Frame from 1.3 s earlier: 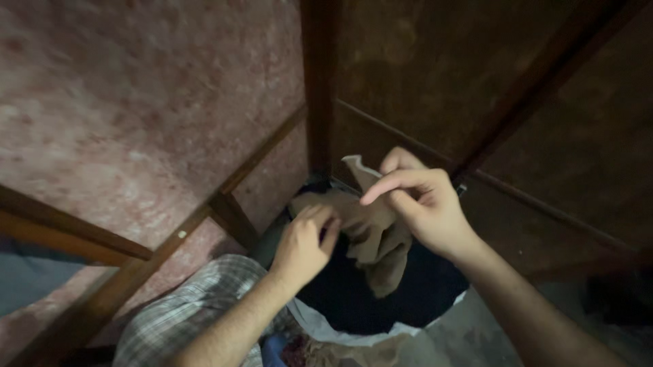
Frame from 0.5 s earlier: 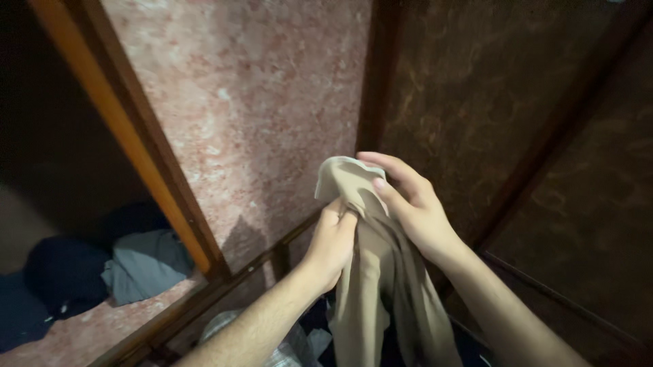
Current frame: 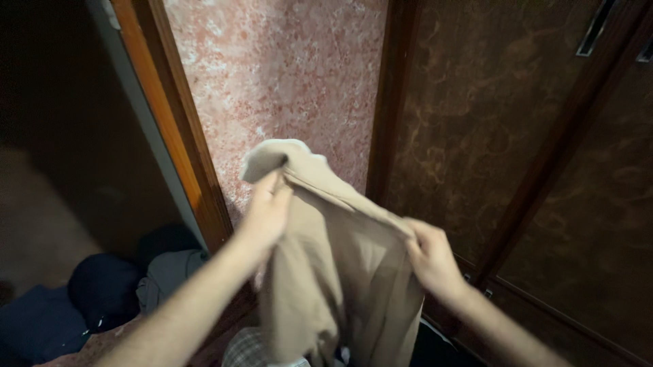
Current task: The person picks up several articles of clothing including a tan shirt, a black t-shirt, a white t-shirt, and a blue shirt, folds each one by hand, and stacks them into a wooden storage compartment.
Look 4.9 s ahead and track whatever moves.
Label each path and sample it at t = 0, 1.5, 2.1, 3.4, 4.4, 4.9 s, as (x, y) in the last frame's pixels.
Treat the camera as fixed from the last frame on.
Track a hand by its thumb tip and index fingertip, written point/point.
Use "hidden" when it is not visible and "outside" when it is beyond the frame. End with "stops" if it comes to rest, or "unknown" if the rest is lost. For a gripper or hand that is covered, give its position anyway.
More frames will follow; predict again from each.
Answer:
tan t-shirt with white trim: (337, 263) (347, 214) (378, 231) (373, 226) (354, 207) (333, 206)
left hand: (291, 182)/(303, 168) (232, 94)/(241, 99) (306, 97)/(330, 100) (320, 179)/(329, 184) (306, 31)/(325, 14) (280, 35)/(295, 29)
right hand: (406, 238)/(392, 227) (487, 134)/(479, 139) (414, 125)/(399, 142) (406, 142)/(380, 133) (384, 177)/(375, 177) (391, 181)/(329, 193)

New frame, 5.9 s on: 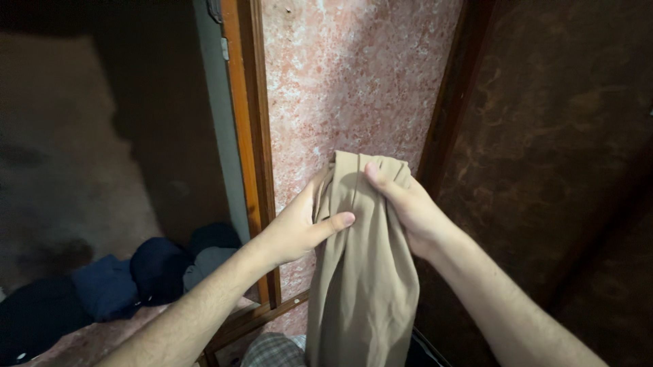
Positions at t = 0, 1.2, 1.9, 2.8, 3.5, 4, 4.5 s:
tan t-shirt with white trim: (364, 260) (197, 251) (93, 278) (103, 288) (98, 292) (120, 294) (129, 295)
left hand: (355, 217)/(340, 158) (134, 111)/(105, 60) outside/(17, 151) (34, 271)/(56, 230) (56, 273)/(69, 260) (62, 278)/(96, 273) (87, 268)/(102, 263)
right hand: (371, 165)/(351, 167) (169, 222)/(166, 119) (96, 224)/(75, 166) (114, 239)/(118, 232) (95, 300)/(94, 242) (118, 284)/(122, 237) (129, 257)/(140, 239)

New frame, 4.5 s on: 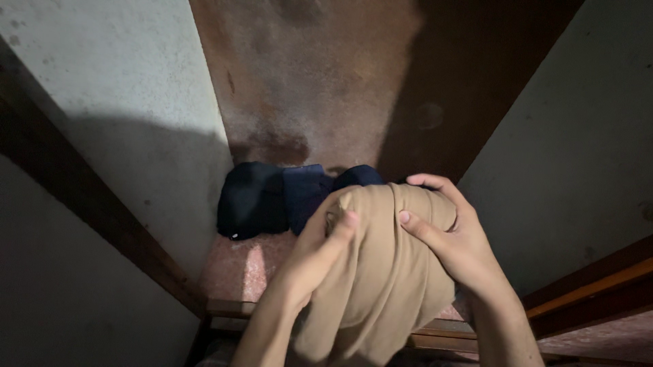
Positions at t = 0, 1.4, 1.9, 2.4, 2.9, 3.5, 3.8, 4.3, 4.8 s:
tan t-shirt with white trim: (380, 265) (360, 258) (377, 264) (395, 266) (329, 189) (363, 199) (348, 243) (337, 247) (303, 238)
left hand: (354, 208)/(351, 192) (314, 186)/(321, 183) (342, 192)/(350, 186) (362, 228)/(350, 205) (312, 199)/(282, 170) (328, 203)/(327, 205) (329, 215)/(321, 217) (315, 224)/(309, 227) (276, 244)/(271, 251)
right hand: (398, 214)/(407, 185) (387, 220)/(391, 197) (407, 203)/(404, 207) (424, 192)/(409, 189) (405, 192)/(405, 179) (388, 201)/(389, 183) (366, 236)/(370, 200) (364, 216)/(370, 197) (325, 236)/(336, 210)

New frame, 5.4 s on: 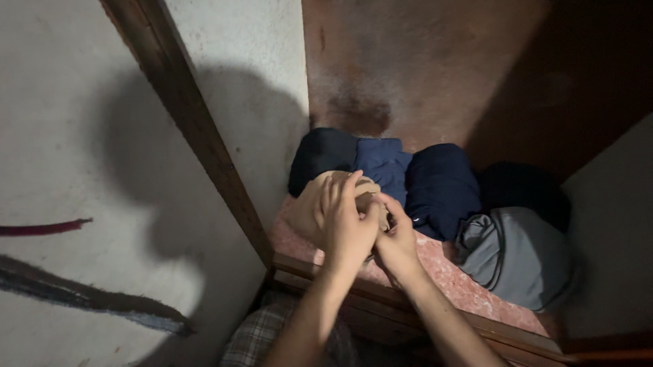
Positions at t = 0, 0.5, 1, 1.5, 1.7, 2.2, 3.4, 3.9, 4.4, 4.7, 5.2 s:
tan t-shirt with white trim: (324, 209) (301, 216) (305, 213) (308, 244) (308, 244) (308, 244) (308, 244) (308, 244) (308, 244) (308, 244) hidden
left hand: (375, 201)/(359, 171) (372, 210)/(345, 175) (371, 205)/(353, 181) (375, 210)/(358, 177) (375, 209)/(358, 177) (381, 210)/(374, 178) (389, 202)/(395, 182) (427, 239)/(435, 213) (648, 328)/outside outside outside
right hand: (365, 221)/(372, 193) (341, 221)/(337, 197) (363, 230)/(362, 203) (372, 227)/(379, 200) (371, 225)/(378, 198) (388, 218)/(389, 199) (515, 204)/(496, 177) (575, 272)/(549, 231) outside outside outside

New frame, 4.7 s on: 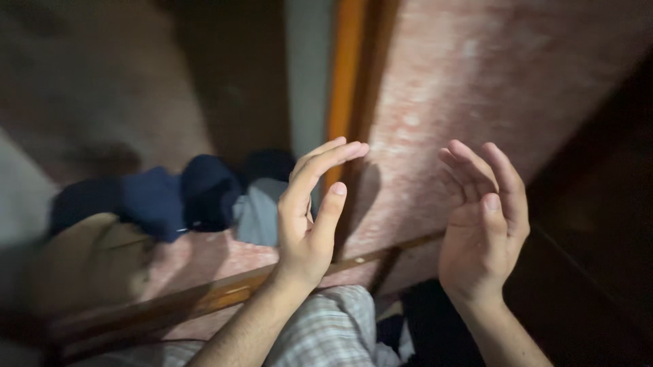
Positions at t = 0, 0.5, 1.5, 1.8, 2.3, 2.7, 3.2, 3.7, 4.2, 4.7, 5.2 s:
black t-shirt: (428, 326) (428, 326) (428, 326) (428, 326) (428, 326) (428, 326) (428, 326) (465, 353) (457, 325) (472, 269) (454, 257)
left hand: (345, 185)/(355, 151) (568, 257)/(595, 240) (493, 359)/(514, 344) outside/(489, 352) outside/(483, 359) outside/(481, 354) outside/(478, 356) outside/(489, 352) (508, 272)/(535, 256) (637, 189)/outside (626, 294)/outside
right hand: (487, 196)/(486, 153) outside (501, 363)/(514, 361) outside outside outside outside outside (593, 342)/(585, 336) outside outside

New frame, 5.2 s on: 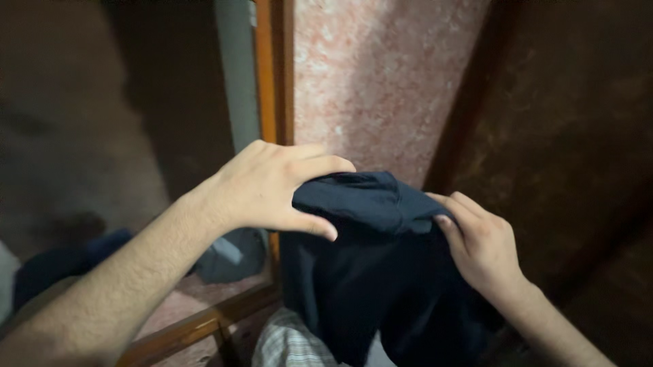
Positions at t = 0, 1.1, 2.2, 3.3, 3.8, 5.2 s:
black t-shirt: (372, 265) (309, 222) (408, 185) (308, 159) (363, 173) (373, 172)
left hand: (335, 236)/(345, 172) (240, 71)/(280, 107) (263, 197)/(266, 188) outside/(171, 28) outside/(298, 39) (298, 77)/(320, 90)
right hand: (436, 213)/(425, 191) (379, 157)/(361, 133) (518, 27)/(519, 66) (535, 11)/(519, 30) (483, 1)/(446, 44) outside

